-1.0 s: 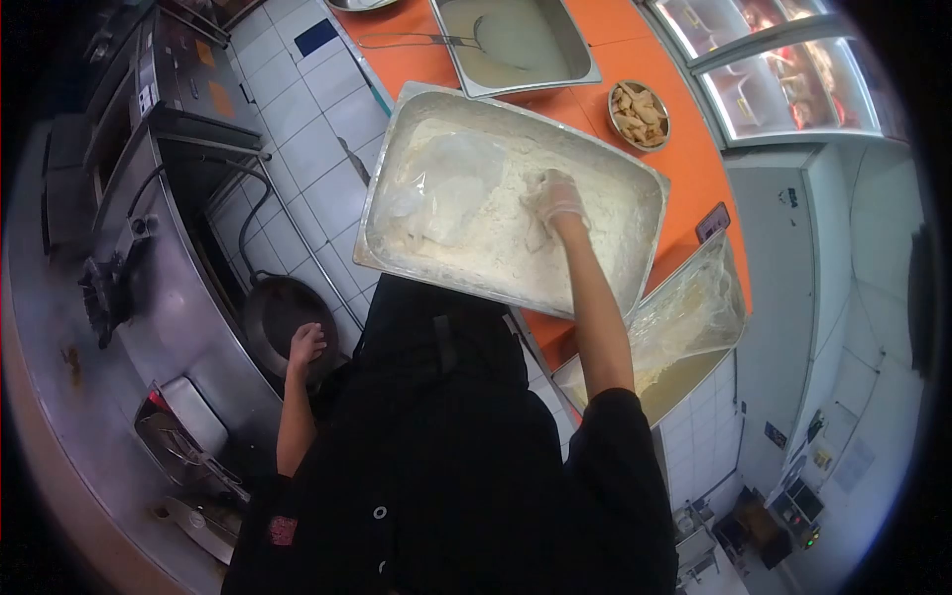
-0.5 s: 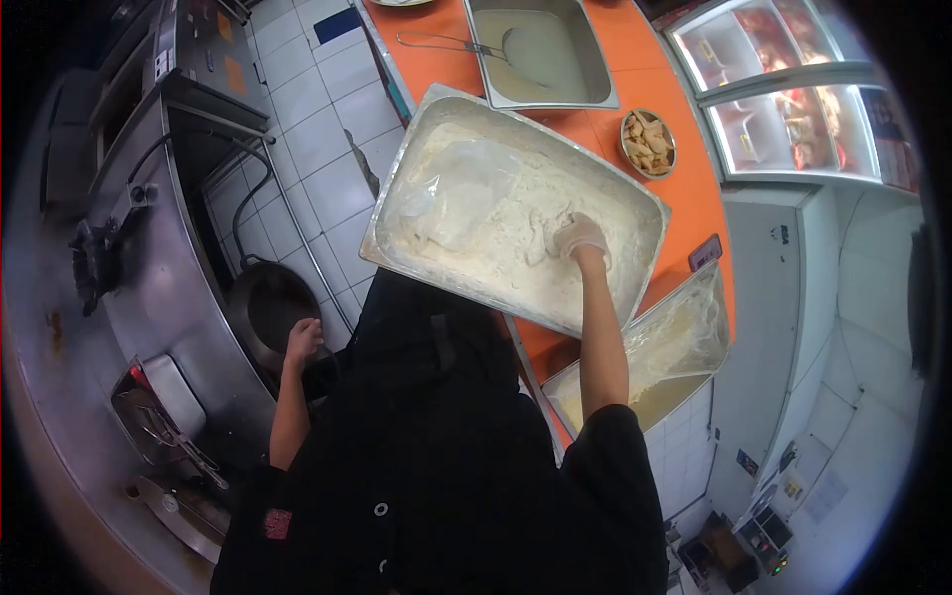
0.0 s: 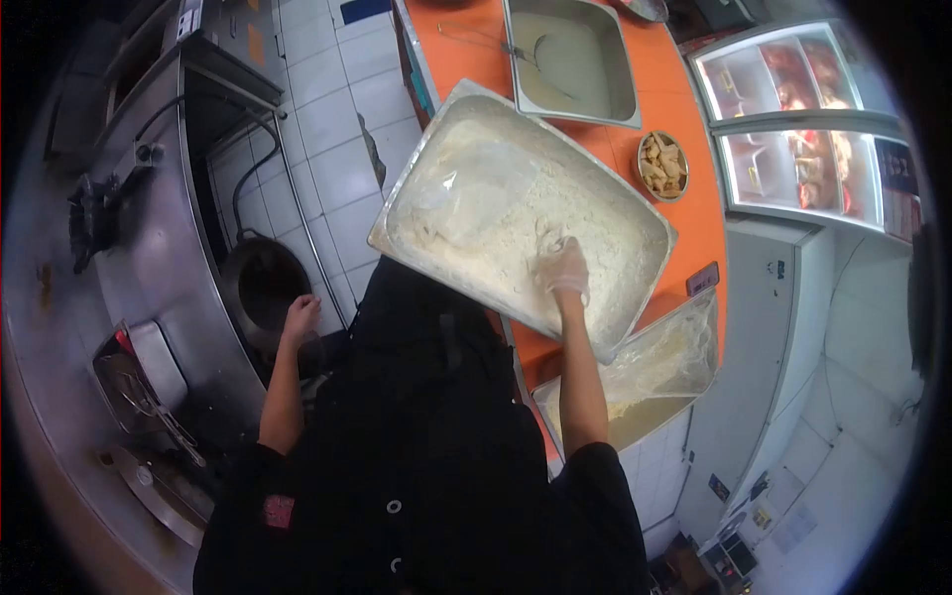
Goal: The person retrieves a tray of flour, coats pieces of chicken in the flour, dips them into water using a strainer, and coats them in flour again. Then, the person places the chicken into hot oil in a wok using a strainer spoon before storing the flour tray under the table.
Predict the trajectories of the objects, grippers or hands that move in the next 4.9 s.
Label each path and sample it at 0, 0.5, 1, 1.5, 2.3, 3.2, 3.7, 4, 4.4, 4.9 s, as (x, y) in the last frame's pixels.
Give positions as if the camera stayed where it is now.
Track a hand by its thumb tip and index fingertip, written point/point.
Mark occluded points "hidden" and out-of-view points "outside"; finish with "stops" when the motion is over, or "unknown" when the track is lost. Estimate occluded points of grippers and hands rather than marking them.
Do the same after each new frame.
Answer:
flour-coated chicken pieces: (553, 248) (552, 259) (562, 253) (556, 252) (601, 287) (198, 177) (117, 186) (111, 203) (116, 227) (122, 262)
large long-handled mesh strainer: hidden hidden hidden hidden (141, 444) (122, 445) (115, 461) (117, 442) (121, 424) (109, 429)
left hand: (317, 297)/(317, 298) (322, 308)/(320, 309) (320, 309)/(317, 308) (317, 337)/(316, 337) (324, 460)/(333, 448) (163, 475)/(171, 479) (157, 483)/(164, 485) (180, 463)/(183, 460) (183, 434)/(186, 425) (153, 435)/(150, 440)
right hand: (549, 249)/(564, 242) (537, 253)/(550, 253) (562, 263)/(573, 255) (541, 248)/(550, 238) (536, 289)/(538, 271) (169, 175)/(156, 190) (106, 171)/(97, 192) (98, 186)/(90, 207) (104, 213)/(99, 230) (105, 257)/(103, 263)

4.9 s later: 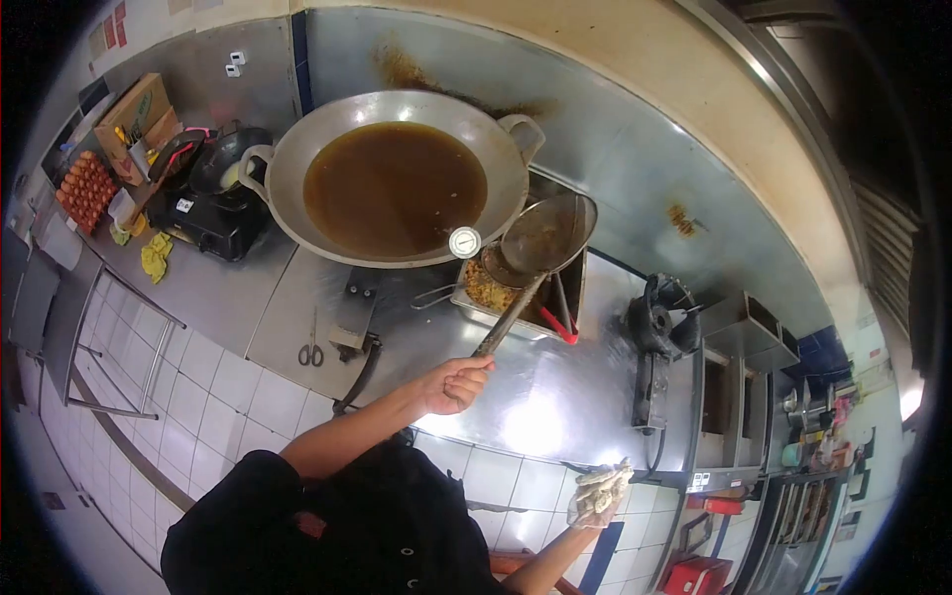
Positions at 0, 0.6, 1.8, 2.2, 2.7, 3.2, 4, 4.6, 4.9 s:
flour-coated chicken pieces: (604, 486) (595, 521) (628, 247) (554, 226) (560, 150) (389, 162) (445, 222) hidden hidden
large long-handled mesh strainer: (544, 241) (576, 224) (585, 259) (564, 241) (570, 159) (398, 162) (438, 234) hidden hidden
left hand: (484, 355)/(486, 365) (541, 328)/(534, 348) (433, 427)/(410, 431) (433, 417)/(402, 428) (375, 333)/(358, 356) (309, 311)/(301, 328) (425, 456)/(427, 445) outside outside
right hand: (625, 476)/(625, 463) (618, 508)/(615, 496) (616, 239)/(627, 239) (602, 198)/(615, 180) (692, 358)/(690, 339) (604, 409)/(601, 406) (548, 442)/(533, 420) outside outside

